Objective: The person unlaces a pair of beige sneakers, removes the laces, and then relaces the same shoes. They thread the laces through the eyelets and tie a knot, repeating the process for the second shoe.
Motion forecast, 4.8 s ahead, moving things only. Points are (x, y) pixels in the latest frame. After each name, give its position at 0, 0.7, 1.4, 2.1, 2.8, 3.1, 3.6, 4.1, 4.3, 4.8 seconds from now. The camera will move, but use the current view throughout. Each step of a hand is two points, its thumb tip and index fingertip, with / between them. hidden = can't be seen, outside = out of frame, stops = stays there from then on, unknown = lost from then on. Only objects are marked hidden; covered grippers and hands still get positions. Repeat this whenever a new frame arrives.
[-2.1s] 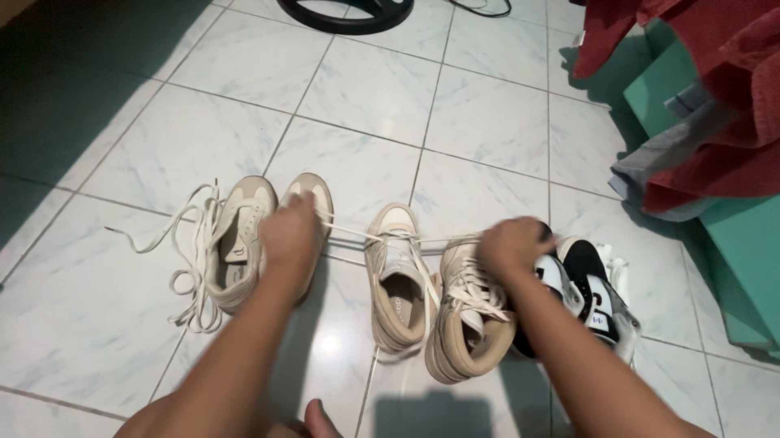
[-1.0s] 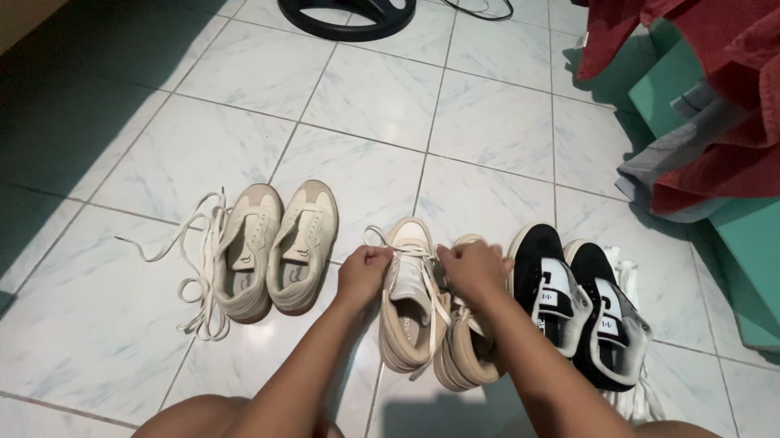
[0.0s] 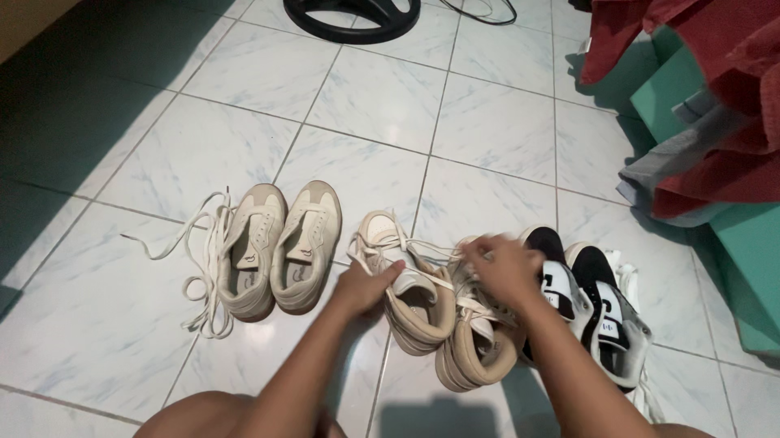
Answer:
beige high-top sneaker: (405, 282) (419, 304) (419, 305) (397, 290) (396, 295) (403, 303) (411, 302) (409, 307) (402, 286) (411, 306)
cream shoelace: (400, 247) (422, 259) (417, 261) (383, 254) (373, 256) (395, 262) (389, 257) (410, 275) (413, 284) (415, 277)
left hand: (396, 269)/(373, 270) (405, 256)/(389, 271) (346, 243)/(358, 248) (165, 202)/(179, 210) (360, 265)/(360, 263) (377, 254)/(378, 257) (354, 251)/(341, 219) (392, 270)/(383, 272) (415, 343)/(394, 354) (410, 338)/(371, 286)
right hand: (464, 251)/(470, 257) (450, 277)/(453, 274) (452, 280)/(458, 276) (657, 286)/(666, 294) (424, 289)/(430, 267) (429, 308)/(428, 274) (449, 286)/(446, 274) (434, 267)/(429, 283) (433, 290)/(430, 305) (408, 258)/(413, 254)

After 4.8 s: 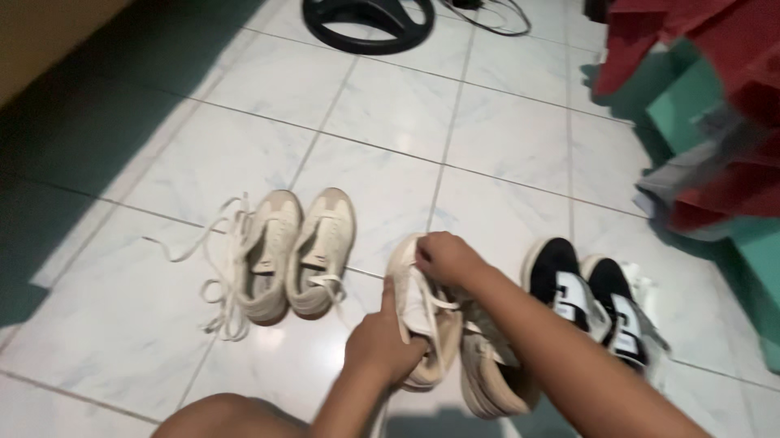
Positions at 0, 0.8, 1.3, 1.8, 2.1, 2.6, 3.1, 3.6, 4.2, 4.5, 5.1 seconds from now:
beige high-top sneaker: (420, 309) (424, 311) (397, 302) (397, 305) (405, 309) (412, 308) (395, 293) (390, 294) (393, 295) (395, 296) (396, 286)
cream shoelace: (424, 280) (518, 215) (530, 203) (433, 267) (450, 256) (543, 188) (452, 230) (435, 228) (419, 230) (428, 234) (503, 188)
left hand: (419, 341)/(380, 288) (396, 344)/(387, 306) (379, 319)/(374, 309) (383, 313)/(369, 318) (377, 318)/(367, 318) (381, 318)/(377, 316) (385, 308)/(369, 310) (377, 249)/(371, 248) (367, 238)/(354, 235) (374, 233)/(373, 235) (400, 318)/(368, 290)
right hand: (417, 261)/(423, 256) (624, 149)/(633, 143) (681, 120)/(652, 123) (436, 267)/(427, 248) (468, 242)/(469, 236) (617, 146)/(628, 152) (468, 238)/(479, 227) (406, 247)/(417, 258) (430, 234)/(437, 239) (431, 232)/(430, 238) (474, 147)/(473, 162)

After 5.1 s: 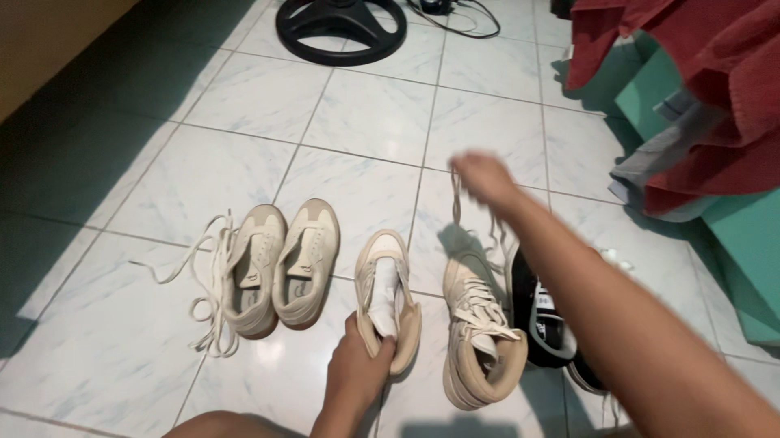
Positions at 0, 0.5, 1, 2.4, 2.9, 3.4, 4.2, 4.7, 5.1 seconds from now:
beige high-top sneaker: (385, 301) (409, 291) (398, 288) (408, 296) (403, 265) (405, 256) (413, 233) stops
cream shoelace: (461, 204) (426, 108) (435, 165) (497, 223) stops
beige high-top sneaker: (480, 331) (480, 331) (480, 331) (480, 331) (480, 331) (480, 331) (488, 369) (467, 368) (471, 366)
cream shoelace: (480, 314) (480, 314) (480, 314) (480, 314) (480, 314) (480, 314) (480, 314) (480, 314) (475, 355)
left hand: (391, 332)/(359, 306) (398, 321)/(378, 303) (387, 321)/(365, 300) (387, 338)/(370, 319) (389, 292)/(375, 284) (392, 279)/(375, 275) (484, 419)/(458, 397) (445, 374)/(433, 383) (455, 360)/(451, 355)
right hand: (453, 159)/(454, 174) (488, 26)/(488, 53) (483, 158)/(483, 170) (444, 222)/(447, 223) (481, 258)/(474, 253) (521, 383)/(517, 372) (503, 404)/(514, 370) (503, 368)/(498, 357) (499, 346)/(491, 343)

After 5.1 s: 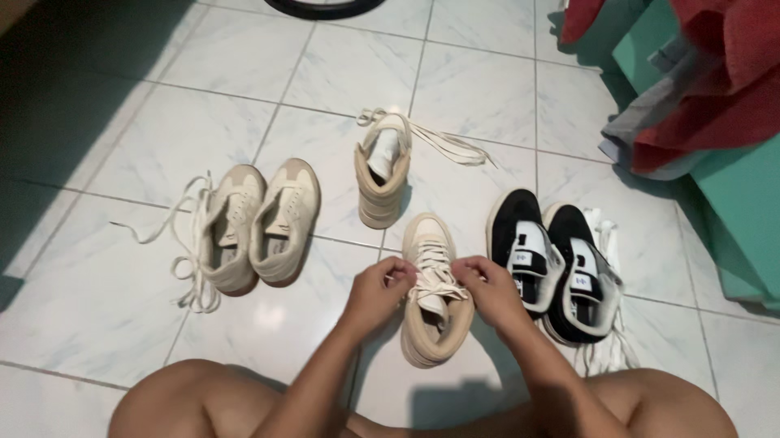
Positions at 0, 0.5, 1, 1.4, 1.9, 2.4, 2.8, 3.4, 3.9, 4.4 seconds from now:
cream shoelace: (435, 277) (431, 265) (431, 254) (436, 245) (439, 230) (442, 245) (449, 224) (460, 200) (445, 246) (443, 250)
left hand: (414, 278)/(413, 276) (426, 279)/(425, 272) (416, 279)/(420, 277) (411, 271)/(411, 268) (283, 229)/(281, 226) (435, 313)/(422, 292) (432, 290)/(428, 289) (297, 256)/(317, 293) (418, 287)/(408, 294) (408, 289)/(404, 294)
right hand: (456, 268)/(451, 268) (447, 276)/(435, 263) (460, 282)/(453, 278) (468, 273)/(465, 276) (602, 251)/(597, 253) (454, 307)/(460, 289) (472, 290)/(453, 295) (516, 269)/(505, 280) (462, 297)/(459, 294) (457, 293)/(462, 294)

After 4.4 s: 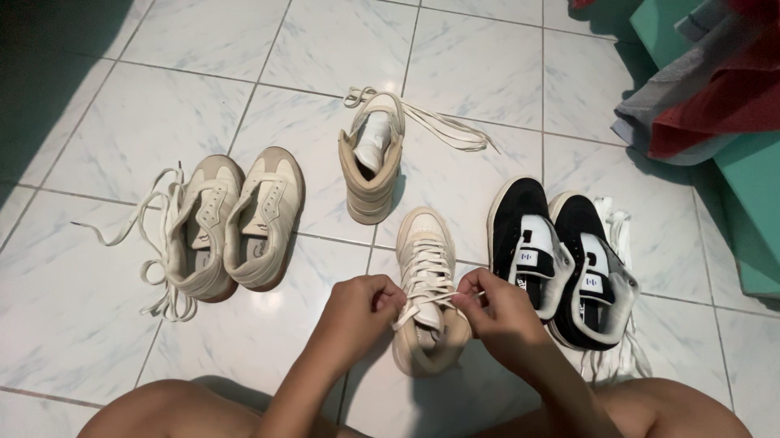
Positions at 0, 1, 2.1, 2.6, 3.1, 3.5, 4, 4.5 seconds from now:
left hand: (400, 299)/(396, 302) (379, 273)/(388, 285) (365, 266)/(369, 225) (341, 251)/(358, 249) (345, 268)/(339, 238) (411, 297)/(411, 283) (414, 297)/(392, 265) (413, 299)/(411, 256)
right hand: (455, 301)/(461, 300) (467, 286)/(448, 294) (454, 299)/(456, 295) (454, 299)/(457, 298) (456, 289)/(455, 293) (464, 288)/(459, 295) (470, 295)/(466, 300) (477, 282)/(481, 282)

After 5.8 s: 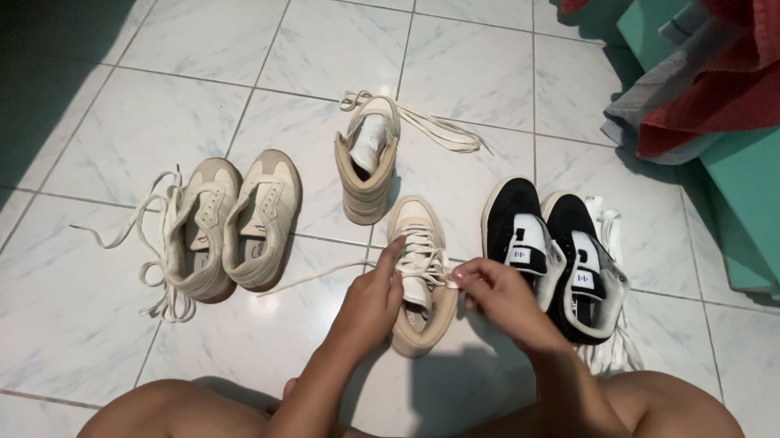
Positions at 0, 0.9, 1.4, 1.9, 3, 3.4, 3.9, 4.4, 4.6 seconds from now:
left hand: (402, 276)/(403, 235) (410, 277)/(403, 238) (414, 274)/(405, 248) (392, 259)/(387, 265) (404, 278)/(403, 282) (392, 270)/(391, 277) (391, 267)/(401, 277) (393, 266)/(388, 271) (397, 274)/(391, 272)
right hand: (456, 278)/(449, 284) (468, 274)/(467, 289) (551, 247)/(537, 253) (450, 325)/(470, 351) (444, 277)/(444, 286) (443, 286)/(446, 280) (446, 290)/(449, 279) (448, 288)/(452, 279) (451, 289)/(455, 281)

